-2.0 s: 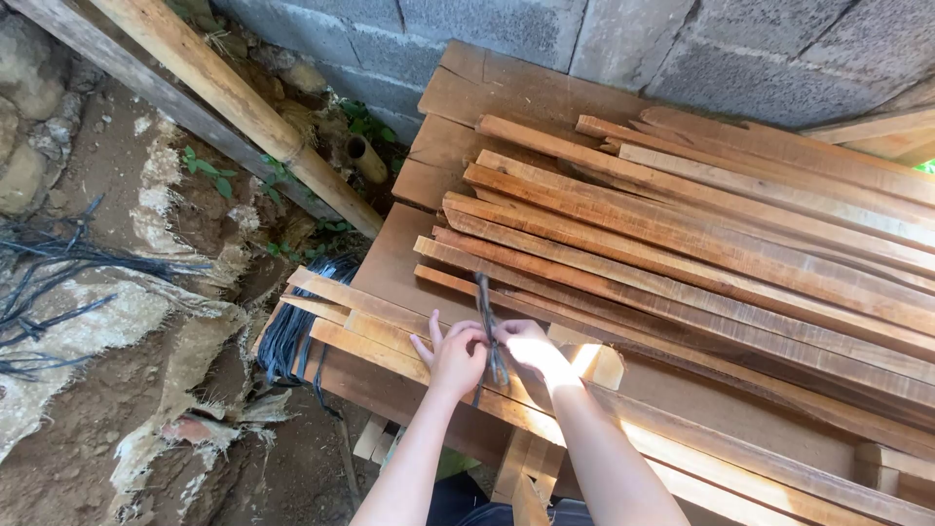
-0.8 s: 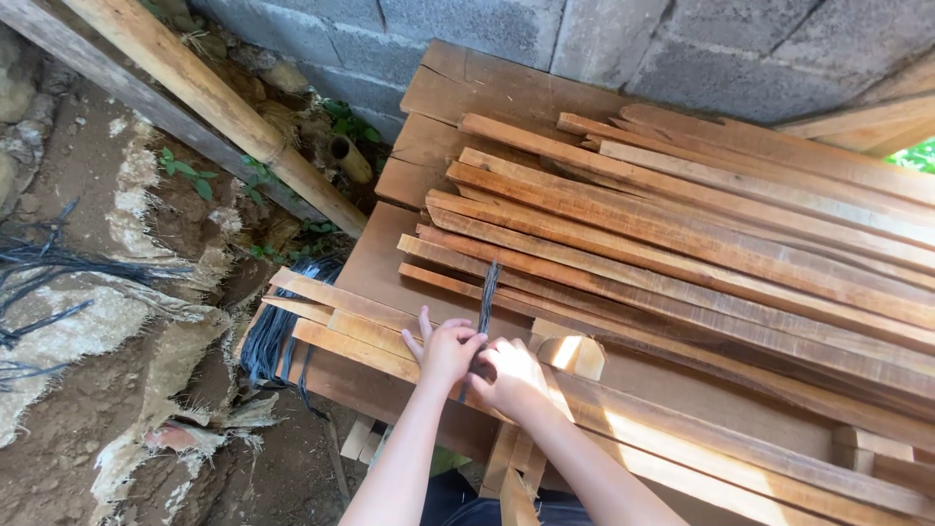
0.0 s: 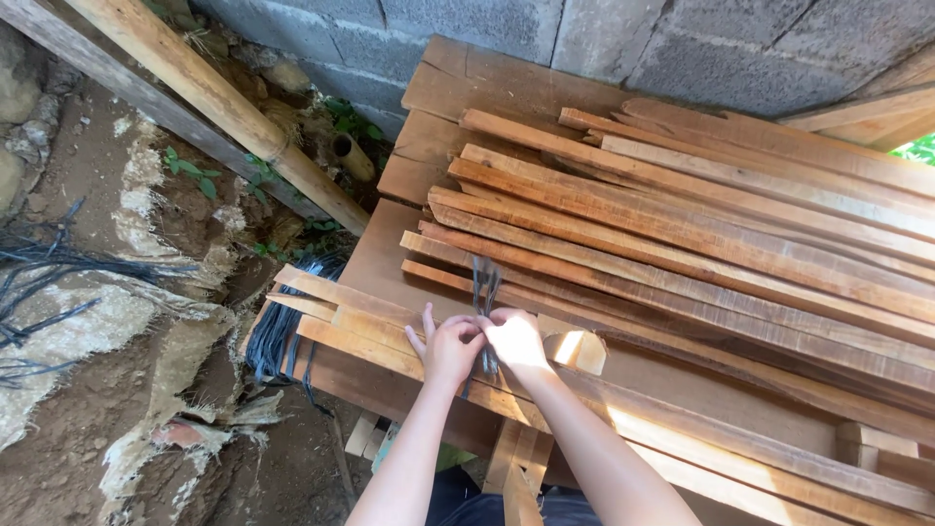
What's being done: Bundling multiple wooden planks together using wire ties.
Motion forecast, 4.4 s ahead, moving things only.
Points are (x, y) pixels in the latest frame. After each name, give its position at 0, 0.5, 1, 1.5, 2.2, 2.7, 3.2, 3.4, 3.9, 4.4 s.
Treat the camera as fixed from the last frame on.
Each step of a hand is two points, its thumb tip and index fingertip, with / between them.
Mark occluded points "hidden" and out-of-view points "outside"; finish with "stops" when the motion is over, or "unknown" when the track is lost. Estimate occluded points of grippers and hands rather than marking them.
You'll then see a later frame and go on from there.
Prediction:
dark plastic tie: (484, 319) (487, 308) (486, 302) (489, 300) (490, 316) (483, 314) (486, 319) (481, 301) (494, 277) (489, 255)
left hand: (485, 336)/(482, 335) (485, 333)/(481, 336) (482, 332)/(479, 337) (487, 330)/(483, 332) (468, 326)/(478, 322) (450, 340)/(417, 317) (465, 358)/(435, 333) (489, 322)/(482, 322) (486, 322)/(480, 321) (481, 322)/(481, 320)
right hand: (478, 322)/(482, 329) (480, 310)/(475, 324) (486, 297)/(478, 305) (490, 291)/(478, 302) (498, 285)/(485, 293) (479, 326)/(483, 347) (486, 316)/(476, 324) (481, 310)/(475, 312) (511, 246)/(504, 246) (494, 255)/(481, 244)

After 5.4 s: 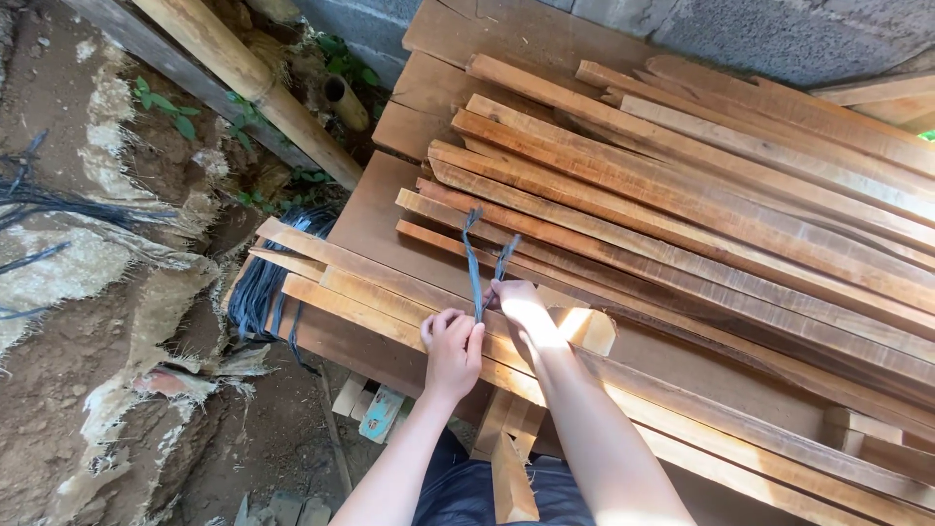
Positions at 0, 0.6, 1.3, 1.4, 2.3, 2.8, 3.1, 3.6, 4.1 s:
dark plastic tie: (479, 292) (479, 288) (476, 289) (481, 290) (478, 263) (496, 267) (494, 268) (487, 278) (491, 294)
left hand: (486, 323)/(480, 342) (483, 330)/(479, 349) (485, 335)/(484, 349) (490, 339)/(488, 354) (489, 267)/(485, 278) (471, 297)/(478, 303) (483, 301)/(483, 302) stops
right hand: (491, 281)/(482, 294) (486, 283)/(478, 289) (489, 266)/(480, 277) (482, 271)/(479, 281) (486, 291)/(479, 298) (487, 279)/(487, 285) (489, 284)/(487, 292) (503, 300)/(485, 293) (501, 316)/(500, 322)

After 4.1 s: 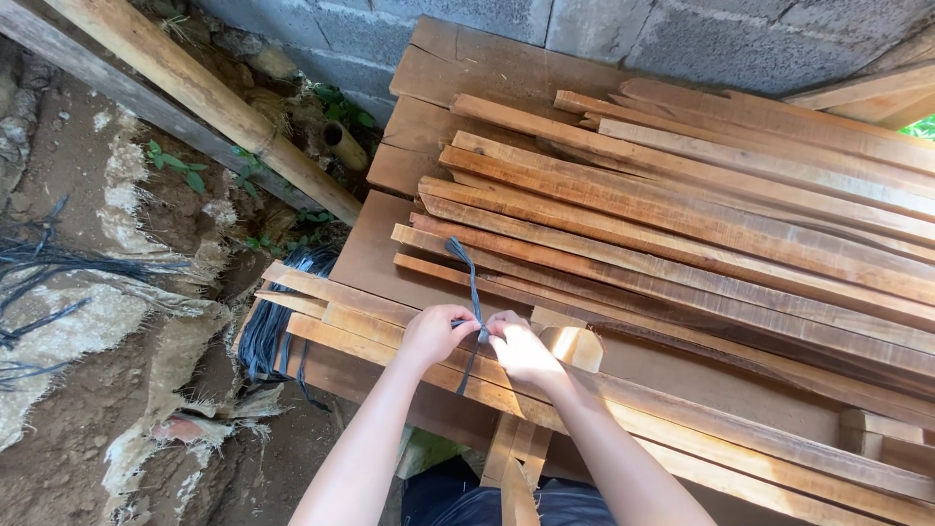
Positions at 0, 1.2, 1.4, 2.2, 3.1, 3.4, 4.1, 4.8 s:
dark plastic tie: (478, 319) (474, 330) (479, 323) (473, 323) (461, 312) (484, 343) stops
dark plastic tie: hidden hidden hidden hidden (289, 361) (289, 361) (318, 374) (274, 343)
bundle of wooden planks: (592, 400) (592, 400) (592, 400) (592, 400) (592, 387) (628, 391) stops
left hand: (471, 326)/(473, 327) (474, 314)/(472, 310) (475, 316)/(458, 304) (447, 335)/(408, 318) (456, 365)/(452, 377) (336, 372)/(337, 370) (293, 360)/(287, 354) (305, 400)/(306, 395)
right hand: (490, 339)/(490, 345) (479, 320)/(471, 319) (480, 305)/(476, 309) (466, 285)/(462, 303) (449, 315)/(463, 296) (385, 345)/(385, 339) (333, 352)/(343, 357) (280, 339)/(278, 341)

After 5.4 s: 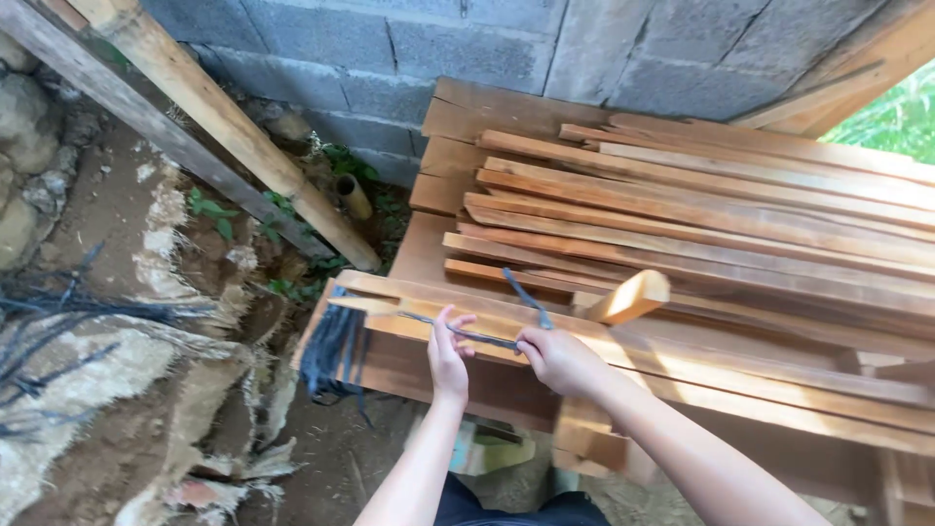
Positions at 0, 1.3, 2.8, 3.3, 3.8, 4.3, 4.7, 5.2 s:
dark plastic tie: (479, 336) (902, 391) (908, 401) (909, 400) (912, 398) outside (861, 434) (794, 456)
bundle of wooden planks: (657, 373) (639, 379) (657, 387) (670, 387) (657, 382) (672, 380) (649, 374) (658, 382)
left hand: (437, 319)/(454, 307) (814, 434)/(798, 357) (772, 430)/(779, 363) (829, 417)/(766, 374) (772, 429)/(777, 357) (788, 430)/(783, 362) (778, 425)/(789, 359) (793, 437)/(788, 366)
right hand: (521, 345)/(525, 355) (859, 427)/(812, 431) (882, 411)/(823, 405) (880, 408)/(830, 402) (882, 404)/(824, 398) (923, 383)/(845, 416) (852, 483)/(833, 481) (779, 452)/(761, 448)

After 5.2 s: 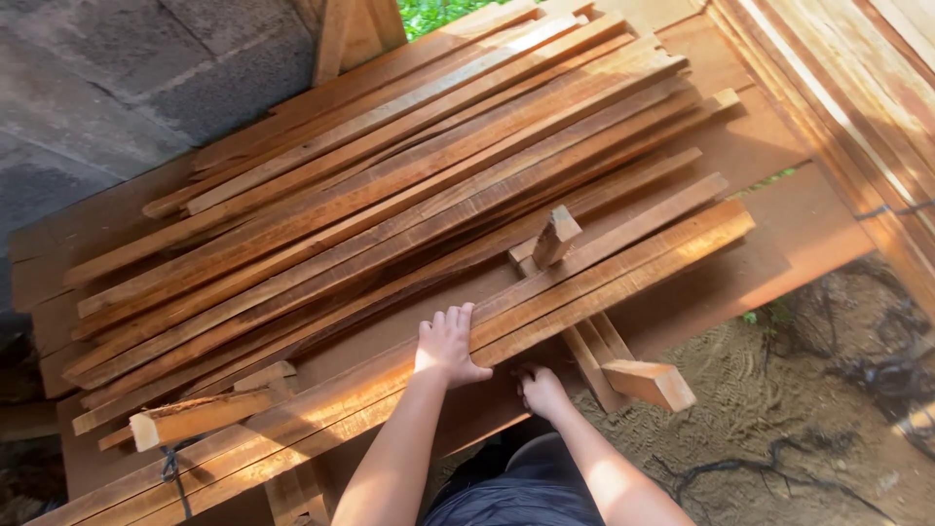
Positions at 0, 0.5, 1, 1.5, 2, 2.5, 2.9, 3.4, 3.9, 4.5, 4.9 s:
dark plastic tie: (522, 377) (447, 310) (456, 292) (464, 292) (483, 254) (474, 254) (475, 264) (480, 255) (464, 253) (461, 262) (446, 267)
left hand: (491, 376)/(467, 305) (475, 298)/(463, 319) (469, 297)/(473, 315) (474, 295)/(477, 304) (477, 306)/(472, 291) (462, 290)/(464, 299) (442, 270)/(449, 273) (463, 250)/(466, 261) (482, 283)/(475, 308) (482, 286)/(475, 298) (496, 296)/(495, 287)
right hand: (521, 374)/(516, 373) (506, 354)/(508, 360) (506, 365)/(509, 364) (506, 373)/(515, 385) (488, 307)/(481, 294) (486, 301)/(476, 290) (482, 311)/(474, 306) (487, 284)/(482, 284) (471, 265)/(464, 262) (489, 300)/(485, 292) (485, 302)/(484, 313)

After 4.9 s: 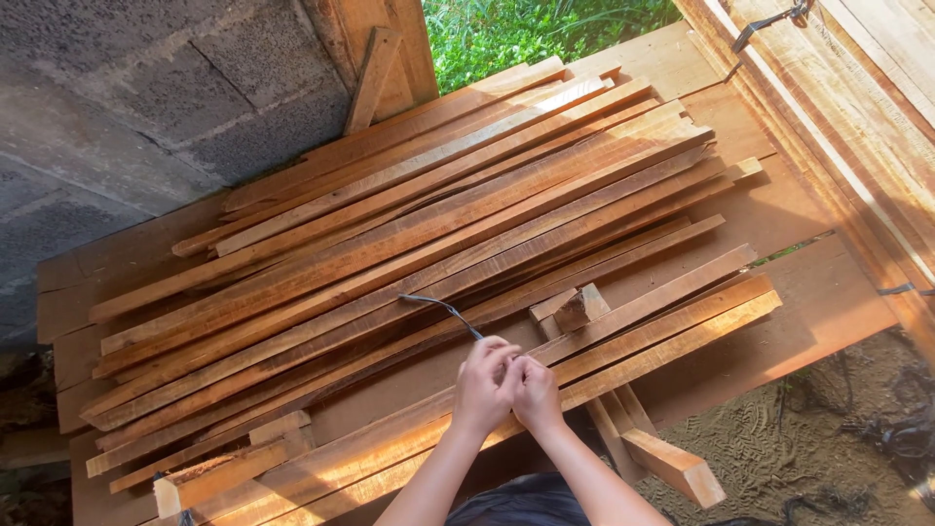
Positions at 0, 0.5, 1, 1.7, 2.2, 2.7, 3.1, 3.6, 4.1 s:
dark plastic tie: (470, 329) (484, 337) (482, 348) (487, 345) (488, 333) (488, 343) (487, 338) (493, 330) (498, 342)
bundle of wooden planks: (424, 438) (424, 438) (424, 438) (424, 438) (424, 438) (429, 430) (445, 428) (435, 427) (434, 425)
left hand: (520, 364)/(519, 354) (504, 349)/(511, 357) (507, 361)/(510, 360) (506, 359)/(507, 362) (496, 335)/(504, 346) (484, 337)/(491, 353) (483, 342)/(494, 358) (501, 340)/(503, 354) (504, 436)/(496, 368)
right hand: (507, 365)/(505, 375) (513, 354)/(509, 353) (508, 363)/(518, 360) (516, 375)/(513, 368) (506, 363)/(503, 368) (514, 396)/(517, 392) (518, 384)/(519, 378) (519, 381)/(517, 364) (521, 378)/(518, 362)

